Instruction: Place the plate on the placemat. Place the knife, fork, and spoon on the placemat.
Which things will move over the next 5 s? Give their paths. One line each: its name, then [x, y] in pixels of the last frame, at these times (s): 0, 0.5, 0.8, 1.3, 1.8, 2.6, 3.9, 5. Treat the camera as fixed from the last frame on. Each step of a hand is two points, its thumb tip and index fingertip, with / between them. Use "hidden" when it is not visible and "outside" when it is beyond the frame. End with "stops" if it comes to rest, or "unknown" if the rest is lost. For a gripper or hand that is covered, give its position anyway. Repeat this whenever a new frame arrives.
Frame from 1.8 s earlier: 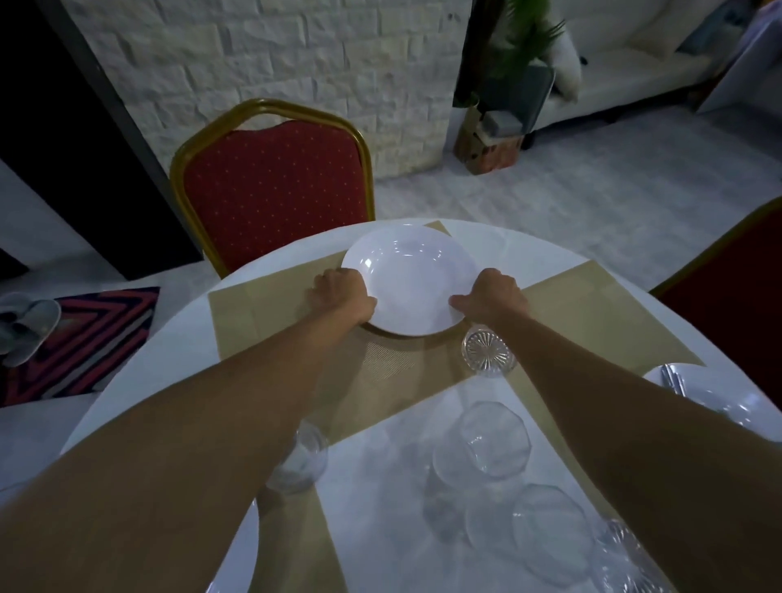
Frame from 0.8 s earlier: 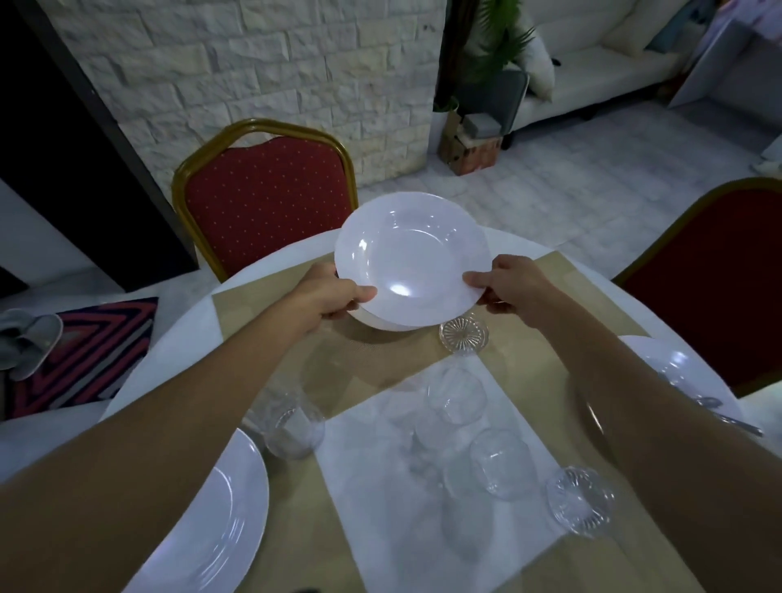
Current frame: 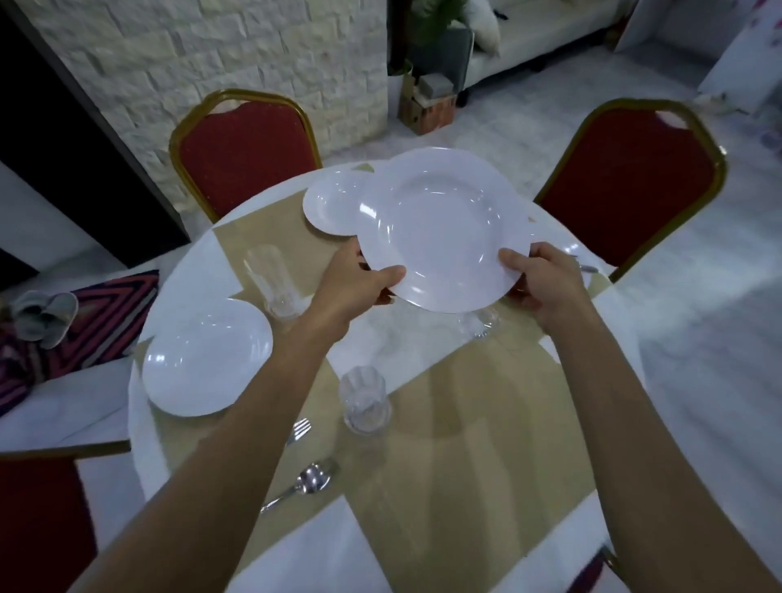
white dinner plate: [444, 230] [487, 383] [466, 472] [450, 495] [445, 502] stops
left hand: [402, 269]/[388, 246] [430, 431]/[430, 410] [407, 522]/[412, 500] [392, 541]/[394, 532] [384, 546]/[379, 534] [381, 548]/[379, 539] outside/[479, 580] outside
right hand: [499, 253]/[513, 255] [550, 412]/[554, 413] [527, 495]/[528, 496] [511, 521]/[508, 531] [503, 533]/[501, 536] [501, 534]/[505, 524] [524, 587]/[549, 553] outside

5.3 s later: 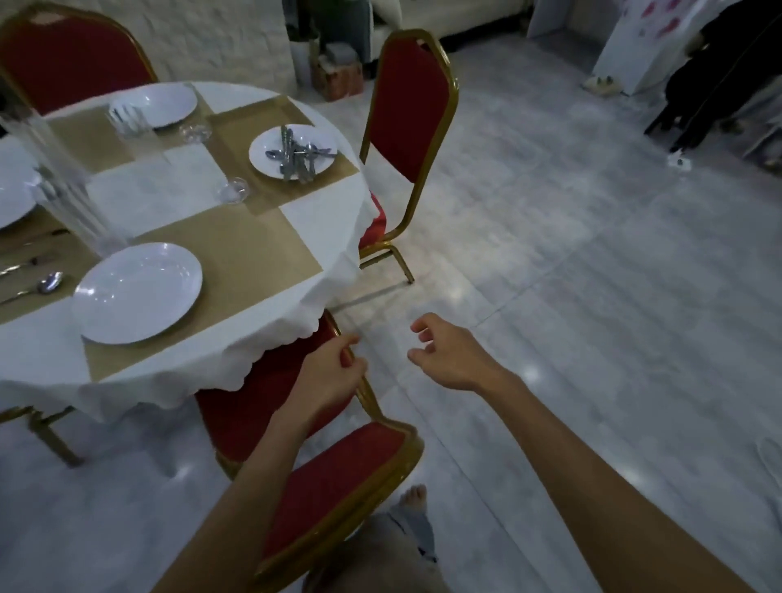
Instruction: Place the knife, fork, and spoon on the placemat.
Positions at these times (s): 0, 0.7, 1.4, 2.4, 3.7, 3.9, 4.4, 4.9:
silver table knife: hidden hidden hidden [299, 185] [235, 223] [231, 250] [220, 268] [219, 269]
left hand: [363, 357]/[369, 343] [387, 256]/[380, 250] [316, 168]/[311, 166] [277, 159]/[277, 158] [259, 225]/[253, 220] [246, 256]/[239, 257] [225, 278]/[220, 284] [229, 275]/[222, 282]
right hand: [409, 346]/[414, 324] [419, 229]/[410, 223] [337, 162]/[333, 168] [289, 150]/[291, 153] [232, 202]/[233, 200] [222, 227]/[227, 230] [214, 248]/[217, 252] [211, 246]/[218, 247]

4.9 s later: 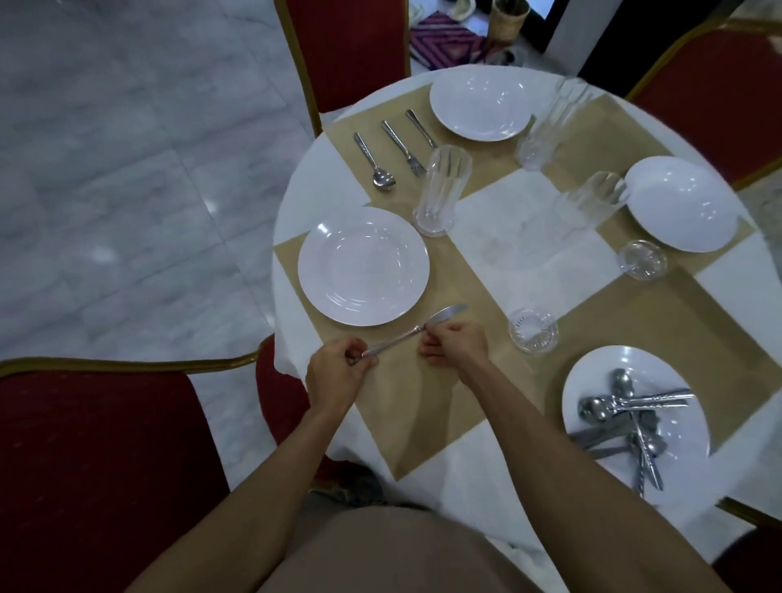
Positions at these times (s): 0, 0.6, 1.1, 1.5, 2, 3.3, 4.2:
silver spoon: [629, 403] [629, 403] [629, 403] [629, 403] [615, 406] [499, 361] [449, 395]
left hand: [376, 358]/[367, 350] [379, 363]/[368, 344] [520, 389]/[520, 374] [613, 427]/[615, 438] [605, 421]/[611, 425] [504, 414]/[493, 406] [421, 425]/[417, 420]
right hand: [427, 326]/[427, 334] [437, 346]/[433, 348] [559, 379]/[552, 378] [665, 430]/[652, 424] [665, 410]/[644, 402] [496, 371]/[506, 366] [445, 397]/[447, 402]

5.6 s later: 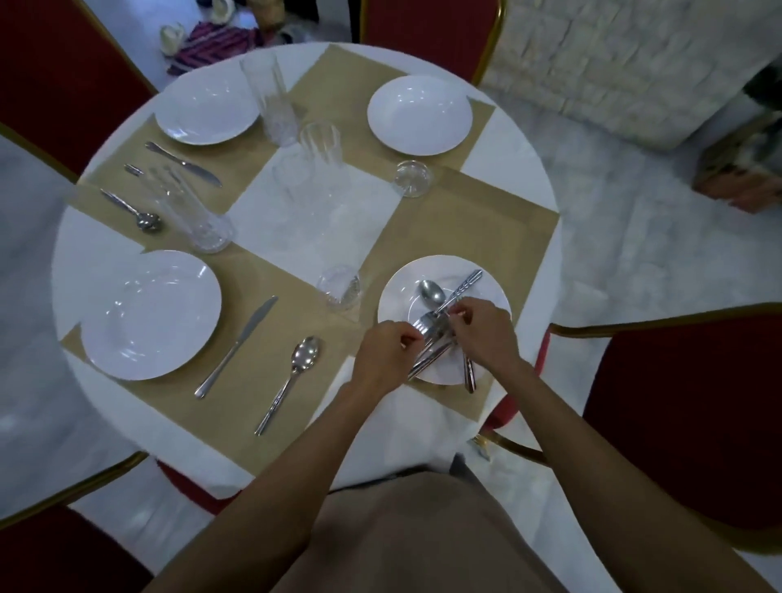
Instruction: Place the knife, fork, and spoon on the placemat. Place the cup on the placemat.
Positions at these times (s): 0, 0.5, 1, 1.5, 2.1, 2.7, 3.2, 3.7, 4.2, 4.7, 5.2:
silver fork: [448, 302] [435, 314] [432, 290] [319, 303] [252, 367] [257, 365] [259, 368] [261, 370] [257, 372] [265, 363] [265, 363]
left hand: [416, 343]/[422, 343] [411, 328]/[414, 331] [394, 333]/[396, 332] [323, 358]/[327, 358] [230, 409]/[227, 400] [233, 403]/[228, 391] [230, 404]/[229, 391] [231, 406]/[229, 396] [234, 377]/[231, 369] [275, 221]/[264, 198] [303, 204]/[290, 173]
right hand: [455, 314]/[448, 314] [464, 297]/[455, 296] [454, 289]/[454, 289] [323, 323]/[325, 336] [256, 357]/[256, 371] [272, 358]/[271, 364] [259, 373]/[251, 367] [259, 378]/[250, 370] [261, 350]/[256, 345] [316, 213]/[321, 197] [304, 206]/[320, 182]

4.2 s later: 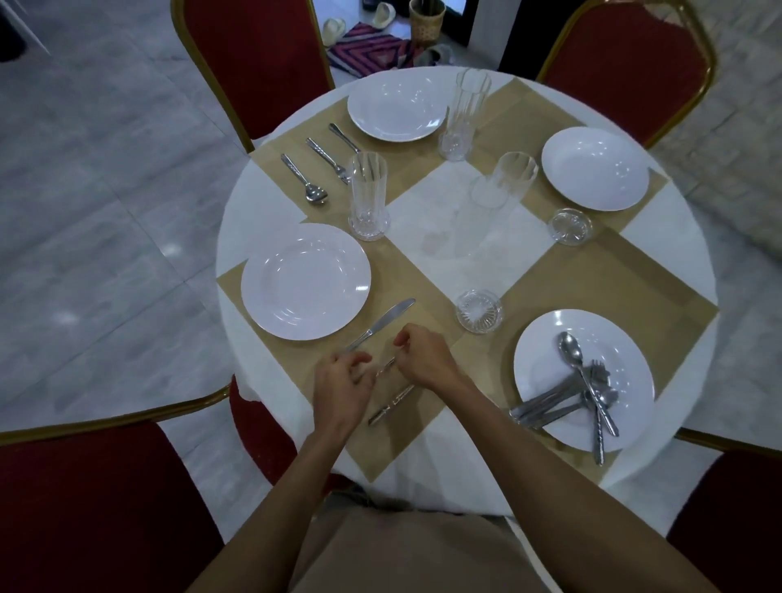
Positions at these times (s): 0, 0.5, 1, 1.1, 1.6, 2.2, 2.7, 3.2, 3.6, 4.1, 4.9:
tall clear glass: [478, 216] [478, 216] [494, 212] [506, 217] [502, 283] [498, 289] stops
silver spoon: [586, 379] [586, 379] [586, 379] [586, 379] [586, 379] [586, 379] [586, 379] [586, 379] [586, 379] [604, 371] [646, 293]
left hand: [375, 367]/[372, 358] [462, 235]/[455, 210] [493, 227]/[485, 194] [507, 233]/[501, 199] [471, 292]/[499, 257] [477, 299]/[496, 264] [466, 319]/[471, 308] [532, 382]/[547, 380] [570, 383]/[576, 391] [617, 377]/[612, 397] [662, 301]/[657, 301]
right hand: [403, 349]/[396, 342] [500, 238]/[504, 224] [492, 228]/[509, 210] [502, 234]/[522, 214] [504, 301]/[518, 276] [496, 306]/[516, 281] [522, 325]/[535, 299] [587, 400]/[582, 391] [611, 406]/[613, 406] [632, 398]/[632, 398] [691, 320]/[688, 318]

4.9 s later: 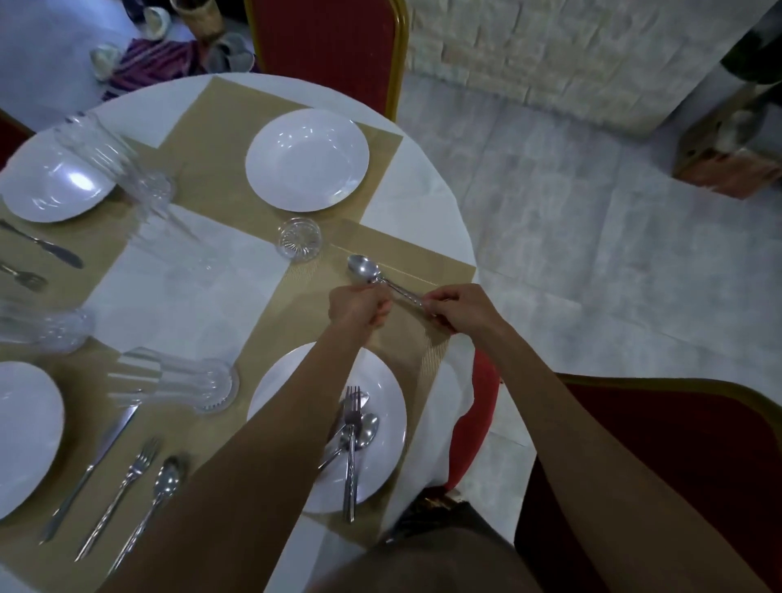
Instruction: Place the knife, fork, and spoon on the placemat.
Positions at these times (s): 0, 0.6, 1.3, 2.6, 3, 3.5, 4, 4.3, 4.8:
silver spoon: [391, 285] [380, 272] stops
silver fork: [352, 450] [352, 450] [352, 450] [376, 350] [374, 299] [378, 302] [375, 301] [370, 302] [366, 308]
silver table knife: hidden hidden hidden hidden [342, 416] [342, 416] [342, 416] [342, 416] [321, 434]
left hand: [393, 296]/[388, 298] [384, 264]/[382, 279] [377, 292]/[373, 295] [380, 361]/[383, 364] [373, 301]/[375, 305] [390, 311]/[386, 302] [387, 313]/[385, 299] [364, 316]/[366, 302] [291, 450]/[291, 467]
right hand: [424, 306]/[421, 305] [427, 288]/[418, 283] [418, 305]/[417, 292] [403, 384]/[397, 401] [401, 318]/[396, 317] [416, 314]/[409, 306] [419, 325]/[417, 313] [410, 325]/[404, 316] [359, 369]/[352, 366]

